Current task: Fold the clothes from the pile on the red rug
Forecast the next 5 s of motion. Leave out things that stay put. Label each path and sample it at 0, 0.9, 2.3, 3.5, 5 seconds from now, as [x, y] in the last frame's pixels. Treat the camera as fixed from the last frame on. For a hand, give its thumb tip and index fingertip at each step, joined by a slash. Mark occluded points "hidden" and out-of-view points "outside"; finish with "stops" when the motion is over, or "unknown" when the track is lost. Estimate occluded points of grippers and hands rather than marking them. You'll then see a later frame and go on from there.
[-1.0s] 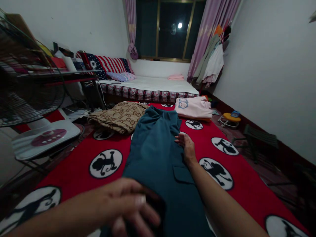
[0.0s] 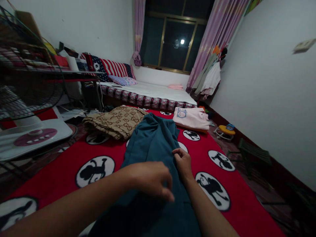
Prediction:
dark teal blazer jacket: [153, 161] [154, 150] [154, 154] [154, 151] [151, 162]
left hand: [174, 194]/[170, 190] [175, 159]/[175, 148] [164, 150]/[167, 151] [148, 138]/[148, 132] [152, 140]/[148, 131]
right hand: [176, 154]/[173, 153] [170, 122]/[174, 122] [152, 129]/[154, 126] [154, 123]/[151, 120] [153, 218]/[144, 182]

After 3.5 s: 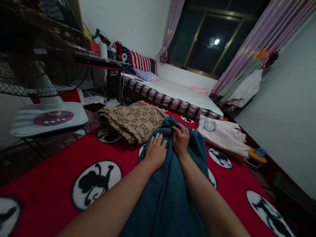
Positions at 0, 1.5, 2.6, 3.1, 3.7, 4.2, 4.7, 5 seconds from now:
dark teal blazer jacket: [169, 168] [168, 192] [168, 185] [165, 199] [171, 224] outside [181, 147] [177, 156]
left hand: [166, 149]/[167, 141] [170, 154]/[166, 139] [182, 192]/[185, 167] [183, 193]/[182, 165] [119, 204]/[151, 212] outside unknown
right hand: [175, 132]/[172, 127] outside [183, 151]/[185, 141] [185, 168]/[184, 156] outside outside [212, 154]/[201, 153] [198, 174]/[206, 162]

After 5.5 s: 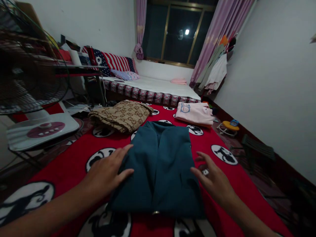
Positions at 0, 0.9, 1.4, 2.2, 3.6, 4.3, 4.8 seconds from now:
left hand: [133, 172]/[134, 152] [154, 154]/[156, 151] [153, 151]/[154, 149] [162, 156]/[166, 146] [167, 161]/[164, 146] [136, 143]/[132, 144] [140, 141]/[141, 135]
right hand: [191, 170]/[192, 156] [166, 141]/[167, 138] [164, 145]/[160, 142] [179, 146]/[176, 145] [168, 145]/[166, 137] [166, 147]/[163, 140] [164, 147]/[163, 141]

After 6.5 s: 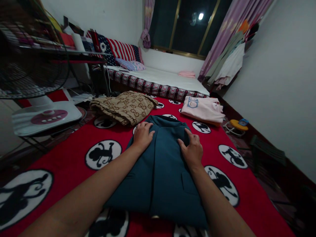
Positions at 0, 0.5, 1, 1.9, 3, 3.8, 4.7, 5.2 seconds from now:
dark teal blazer jacket: [160, 165] [160, 166] [161, 166] [160, 165] [160, 163] [166, 161] [167, 161] [166, 141]
left hand: [153, 130]/[154, 125] [157, 132]/[158, 129] [168, 144]/[163, 130] [167, 144]/[163, 132] [161, 138]/[158, 129] [160, 205]/[162, 178] [165, 198]/[153, 157] [165, 196]/[154, 152]
right hand: [181, 139]/[186, 129] [187, 141]/[187, 131] [177, 141]/[178, 132] [173, 142]/[173, 135] [174, 144]/[171, 143] [133, 134]/[148, 134] [171, 137]/[168, 135] [179, 109]/[179, 111]

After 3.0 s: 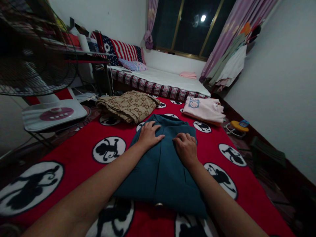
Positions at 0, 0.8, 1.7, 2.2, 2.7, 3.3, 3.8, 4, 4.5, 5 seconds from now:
dark teal blazer jacket: [162, 159] [169, 157] [170, 157] [170, 136] [182, 159] [178, 159] [187, 155] [187, 159] [189, 158] [183, 168]
left hand: [163, 136]/[161, 127] [163, 195]/[165, 171] [168, 188]/[157, 151] [169, 183]/[160, 144] [195, 219]/[203, 202] [154, 127]/[152, 122] [177, 129]/[180, 115] [172, 129]/[171, 122] [162, 157]/[158, 142] [164, 159]/[163, 146]
right hand: [175, 141]/[173, 141] [137, 131]/[150, 132] [173, 135]/[170, 133] [182, 107]/[182, 110] [209, 144]/[210, 145] [192, 135]/[201, 128] [212, 140]/[213, 134] [206, 145]/[207, 137] [187, 167]/[188, 149] [177, 128]/[179, 126]

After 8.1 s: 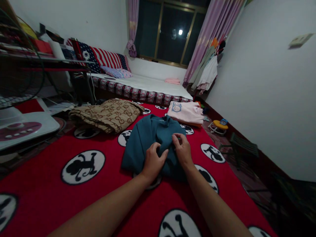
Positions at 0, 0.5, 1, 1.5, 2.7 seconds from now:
left hand: [167, 151]/[164, 148] [168, 158]/[174, 150] [175, 166]/[175, 167] [177, 163]/[179, 162] [152, 165]/[161, 159]
right hand: [172, 136]/[172, 135] [173, 132]/[173, 131] [179, 130]/[179, 123] [164, 137]/[164, 131] [162, 169]/[157, 163]

